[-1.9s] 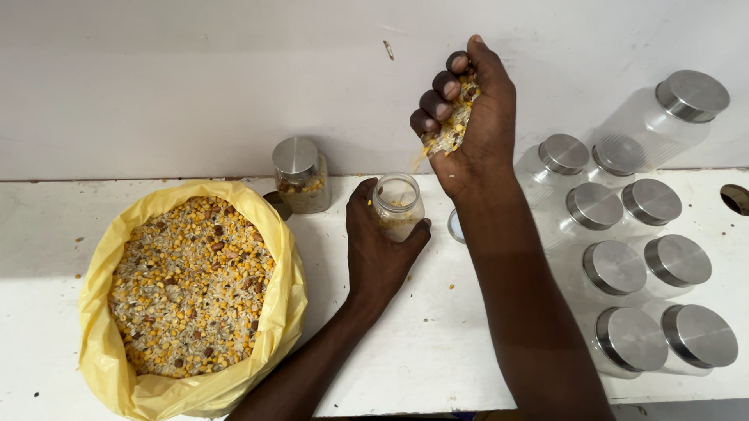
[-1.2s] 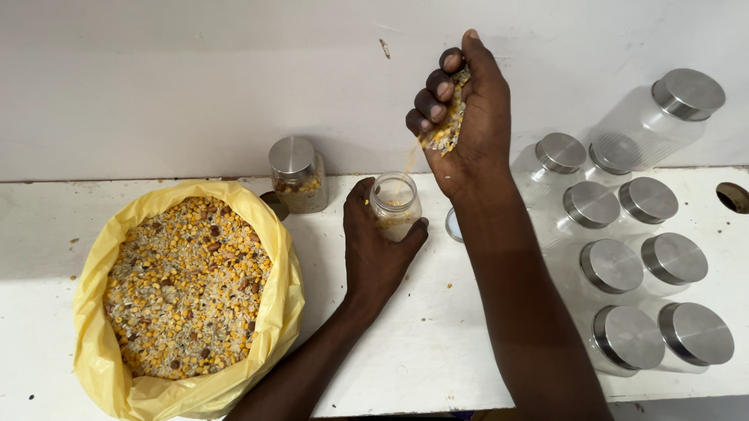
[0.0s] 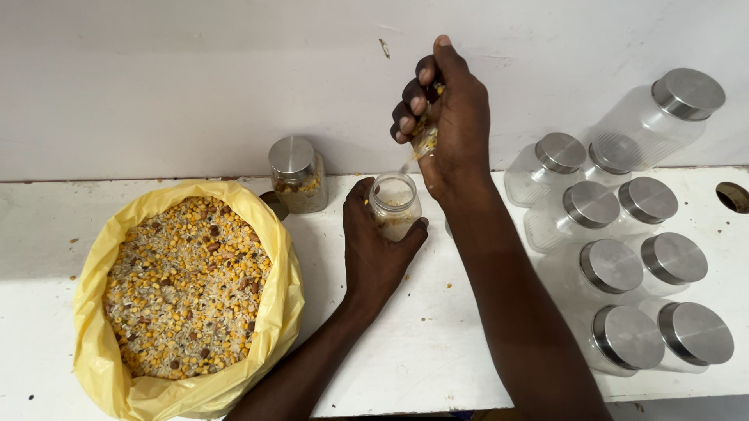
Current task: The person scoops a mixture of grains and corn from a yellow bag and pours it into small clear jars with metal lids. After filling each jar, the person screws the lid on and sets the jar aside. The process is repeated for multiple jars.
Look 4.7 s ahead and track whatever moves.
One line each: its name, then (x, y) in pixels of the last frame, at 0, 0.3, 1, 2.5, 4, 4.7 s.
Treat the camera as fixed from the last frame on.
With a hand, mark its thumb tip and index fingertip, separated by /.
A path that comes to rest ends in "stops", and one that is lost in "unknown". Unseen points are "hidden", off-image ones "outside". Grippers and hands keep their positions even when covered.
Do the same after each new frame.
handful of mixed grains and corn: hidden hidden hidden hidden (301, 159) (433, 113)
right hand: (448, 39)/(428, 82) (446, 40)/(431, 93) (353, 101)/(385, 139) (117, 351)/(162, 300) (288, 91)/(296, 122) (438, 45)/(435, 78)

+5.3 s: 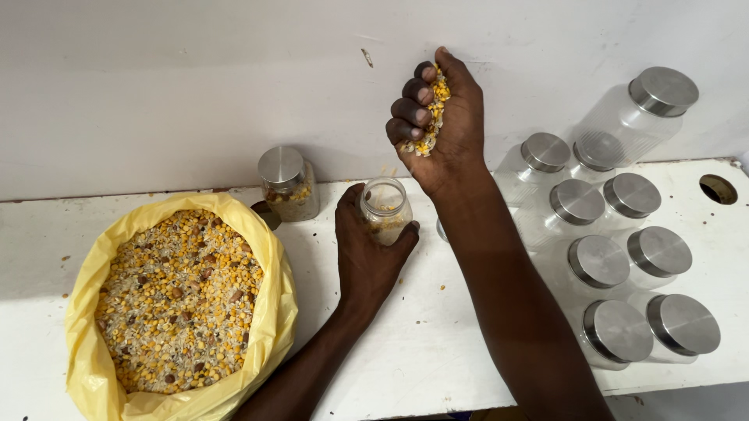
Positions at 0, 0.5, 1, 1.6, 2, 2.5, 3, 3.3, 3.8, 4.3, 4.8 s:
handful of mixed grains and corn: (432, 117) (433, 118) (433, 118) (431, 118) (429, 122) (428, 120) (425, 124) (420, 128) (414, 132) (406, 152) hidden
right hand: (443, 48)/(433, 77) (445, 51)/(435, 75) (442, 52)/(434, 72) (438, 62)/(424, 61) (433, 70)/(424, 62) (450, 40)/(427, 66) (463, 34)/(433, 81) (450, 39)/(432, 85) (441, 40)/(416, 83) (429, 44)/(416, 97) (424, 50)/(415, 99)

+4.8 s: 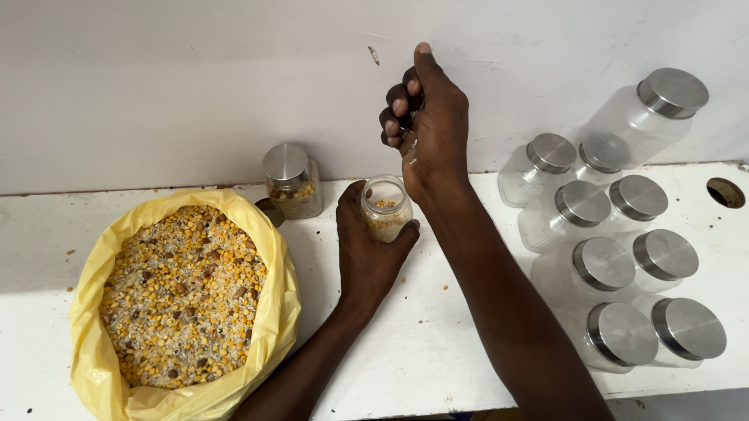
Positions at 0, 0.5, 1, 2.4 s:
right hand: (430, 48)/(419, 97) (391, 74)/(398, 121) (133, 282)/(151, 259) (124, 288)/(144, 290)

